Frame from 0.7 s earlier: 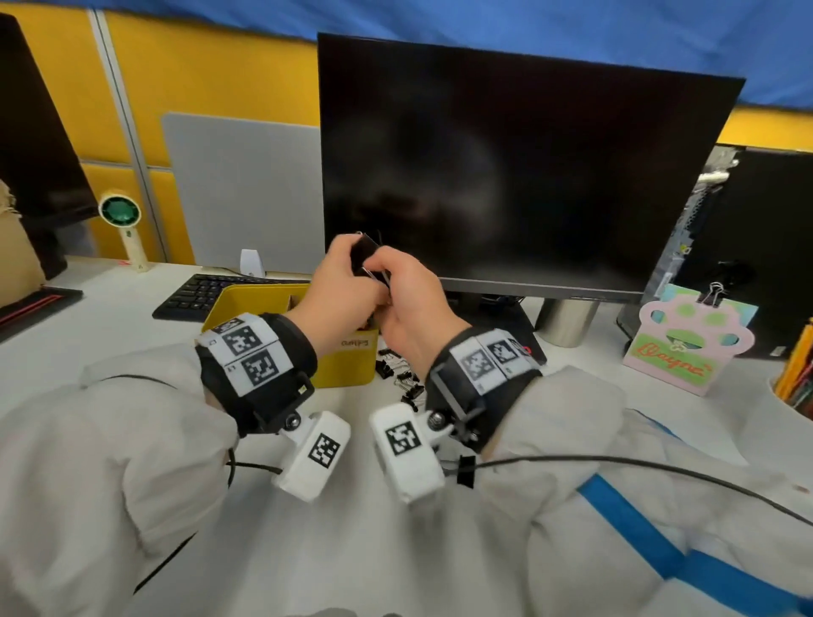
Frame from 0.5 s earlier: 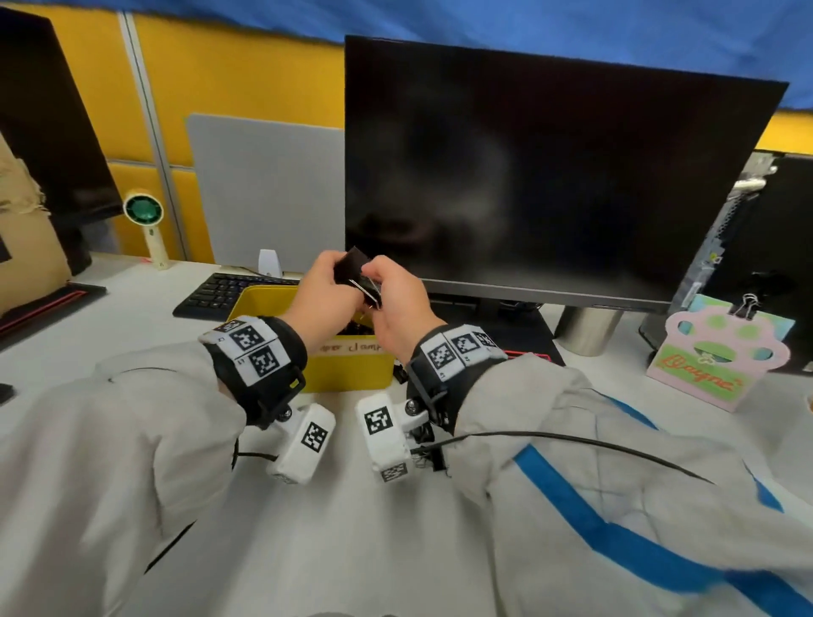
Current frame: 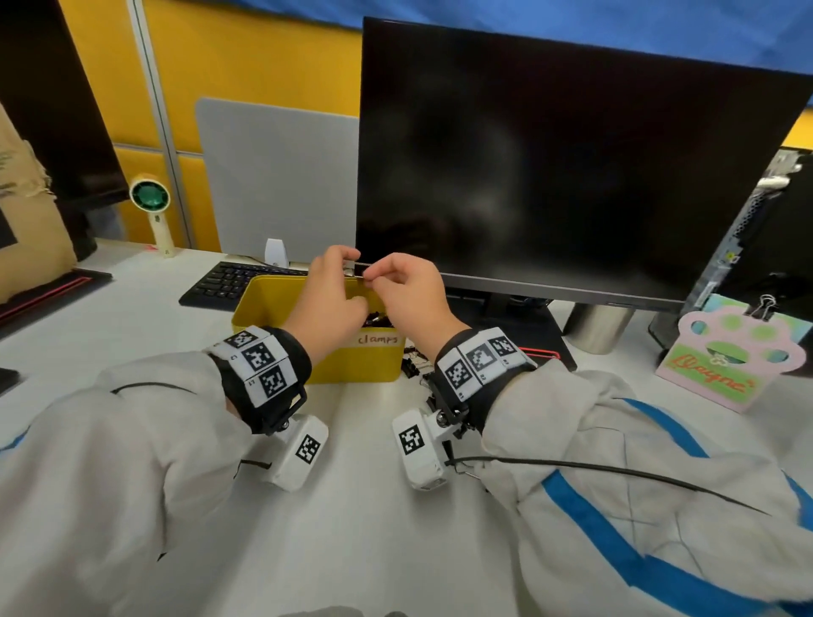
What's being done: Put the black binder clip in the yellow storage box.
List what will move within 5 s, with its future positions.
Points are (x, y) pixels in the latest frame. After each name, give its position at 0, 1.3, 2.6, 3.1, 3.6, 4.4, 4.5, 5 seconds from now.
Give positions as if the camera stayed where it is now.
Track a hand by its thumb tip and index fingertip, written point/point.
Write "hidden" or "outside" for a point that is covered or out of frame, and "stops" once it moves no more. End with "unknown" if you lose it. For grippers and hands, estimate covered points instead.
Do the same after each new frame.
bunch of black binder clips: (365, 282) (350, 319) (350, 319) (350, 319) hidden hidden hidden hidden
bunch of black binder clips: hidden (468, 408) (475, 393) (471, 370) (400, 257) (364, 311) (360, 318) (360, 318)
left hand: (363, 298)/(361, 254) (450, 469)/(456, 375) (485, 449)/(463, 385) (489, 401)/(478, 352) (421, 279)/(418, 227) (444, 349)/(419, 344) (457, 416)/(435, 371) (452, 458)/(443, 367)
right hand: (376, 279)/(363, 275) (564, 506)/(529, 449) (484, 443)/(493, 409) (468, 353)/(462, 363) (400, 219)/(392, 235) (492, 330)/(480, 329) (518, 353)/(505, 350) (517, 377)/(489, 364)

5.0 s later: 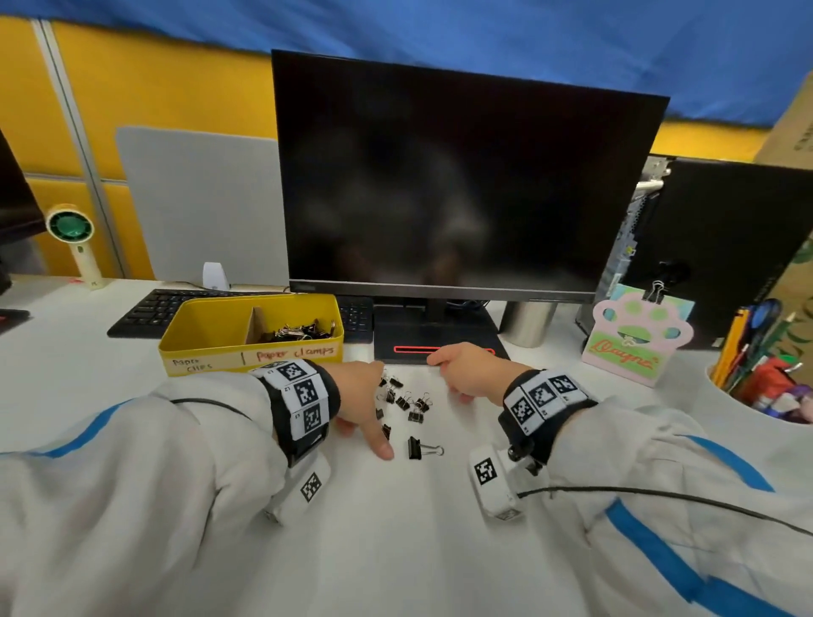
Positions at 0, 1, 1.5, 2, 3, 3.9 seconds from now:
small bunch of black binder clips: (404, 402) (393, 413) (380, 400) (365, 372) (300, 321) (284, 334)
small black binder clip: hidden hidden hidden (370, 453) (360, 436) hidden
left hand: (391, 458)/(384, 373) (391, 449)/(387, 418) (394, 368)/(394, 376) (373, 339)/(397, 352) (322, 313)/(311, 326) (201, 321)/(189, 318)
right hand: (453, 375)/(428, 366) (392, 463)/(388, 407) (395, 395)/(395, 389) (387, 351)/(372, 345) (353, 478)/(346, 470) (309, 316)/(315, 310)

